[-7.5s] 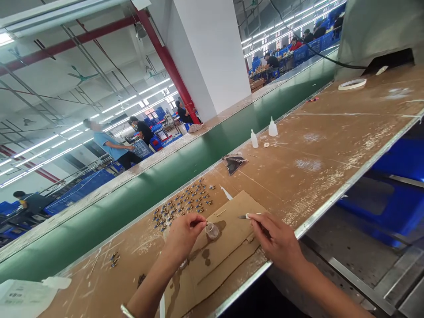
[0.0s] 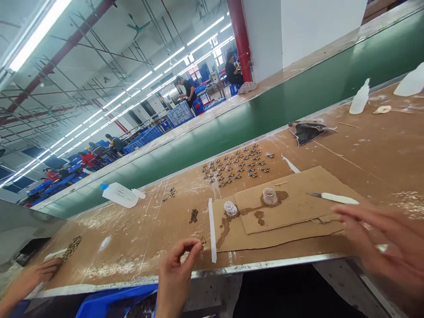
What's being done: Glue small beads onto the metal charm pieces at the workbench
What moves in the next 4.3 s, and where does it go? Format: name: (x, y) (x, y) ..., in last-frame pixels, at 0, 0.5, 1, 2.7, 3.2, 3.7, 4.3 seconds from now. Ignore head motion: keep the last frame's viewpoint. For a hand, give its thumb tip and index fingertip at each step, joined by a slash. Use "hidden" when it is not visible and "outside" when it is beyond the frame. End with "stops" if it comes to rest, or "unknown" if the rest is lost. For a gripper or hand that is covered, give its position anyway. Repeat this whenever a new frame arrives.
small metal charm piece: (203, 243) (243, 292) (251, 297) (257, 312) (257, 310) (255, 306) (236, 291)

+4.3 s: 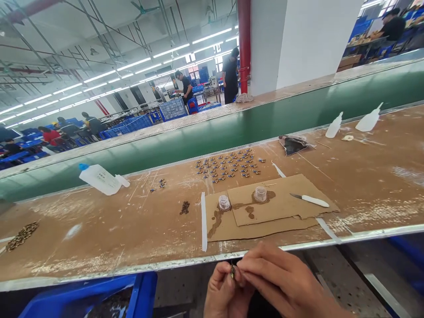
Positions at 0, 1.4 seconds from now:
small metal charm piece: (233, 270) (247, 277)
left hand: (234, 281)/(229, 274) (240, 285)/(246, 287)
right hand: (251, 276)/(241, 276) (259, 277)/(252, 279)

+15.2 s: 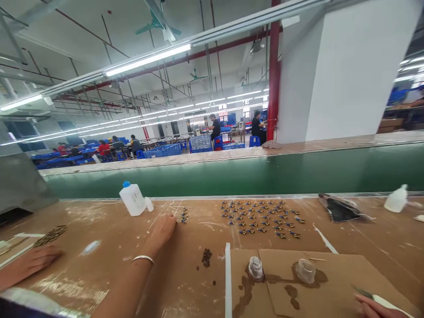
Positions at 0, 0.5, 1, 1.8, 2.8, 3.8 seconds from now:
small metal charm piece: hidden (183, 216) (195, 254) (259, 248) (320, 260) (316, 258)
left hand: (179, 223)/(177, 226) (183, 217)/(181, 220) (194, 259)/(191, 252) (263, 253)/(254, 255) (316, 251)/(315, 260) (310, 249)/(310, 260)

